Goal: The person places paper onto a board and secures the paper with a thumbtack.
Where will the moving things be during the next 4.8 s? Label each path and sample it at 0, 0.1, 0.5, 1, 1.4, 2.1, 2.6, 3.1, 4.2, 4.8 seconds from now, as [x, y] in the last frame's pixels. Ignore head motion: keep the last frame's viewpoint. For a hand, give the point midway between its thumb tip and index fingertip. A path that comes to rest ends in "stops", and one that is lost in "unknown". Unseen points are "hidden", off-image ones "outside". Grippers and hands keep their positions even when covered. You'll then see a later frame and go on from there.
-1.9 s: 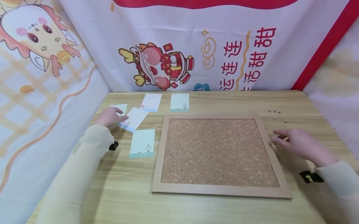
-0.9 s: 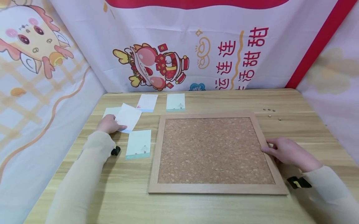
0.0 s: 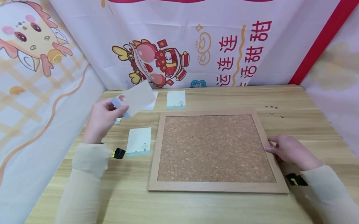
white note paper with blue border: [135, 100] [140, 100] [165, 110] [182, 126] [167, 121] [173, 126] [174, 127] stops
left hand: [126, 105] [131, 105] [151, 116] [171, 129] [160, 122] [161, 127] [164, 127] [162, 128] [162, 128] [164, 126]

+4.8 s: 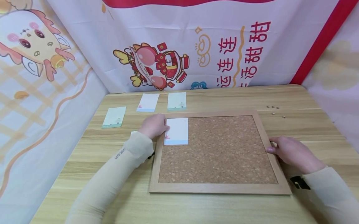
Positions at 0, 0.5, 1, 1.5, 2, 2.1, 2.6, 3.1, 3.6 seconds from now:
right hand: [263, 145] [262, 147] [265, 139] [282, 116] [278, 115] [277, 115] [277, 117] [282, 118] [280, 114]

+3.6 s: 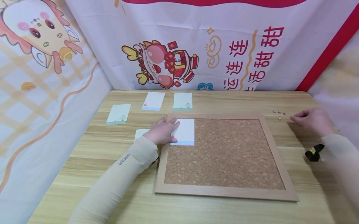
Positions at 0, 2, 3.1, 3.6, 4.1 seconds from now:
small metal thumbtack: [291, 118] hidden hidden [194, 110] [187, 117]
left hand: [177, 130] [181, 135] stops
right hand: [288, 119] [211, 130] [199, 126] [193, 112] [185, 117]

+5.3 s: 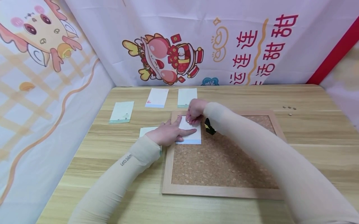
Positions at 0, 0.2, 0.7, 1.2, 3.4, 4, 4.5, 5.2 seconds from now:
right hand: [185, 119] [186, 120] [186, 121] [186, 120] [185, 117] [205, 105] [258, 139] [282, 149]

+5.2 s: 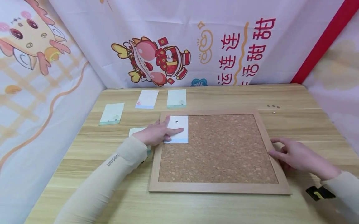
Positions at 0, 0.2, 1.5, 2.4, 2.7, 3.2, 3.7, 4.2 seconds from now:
pale green note paper: [134, 132] [134, 132] [139, 142] [129, 115] [149, 109] [191, 123] [208, 128] [210, 129]
left hand: [175, 133] [174, 133] [133, 136] [117, 112] [136, 106] [179, 117] [197, 120] [200, 121]

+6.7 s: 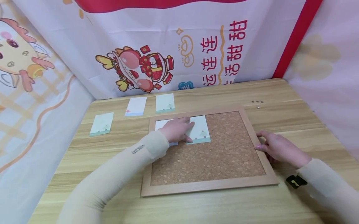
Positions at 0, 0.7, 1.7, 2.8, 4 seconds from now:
small metal thumbtack: [258, 107] [258, 107] [256, 108] [227, 106] hidden
right hand: [251, 141] [260, 115] [255, 109] [225, 109] [202, 149]

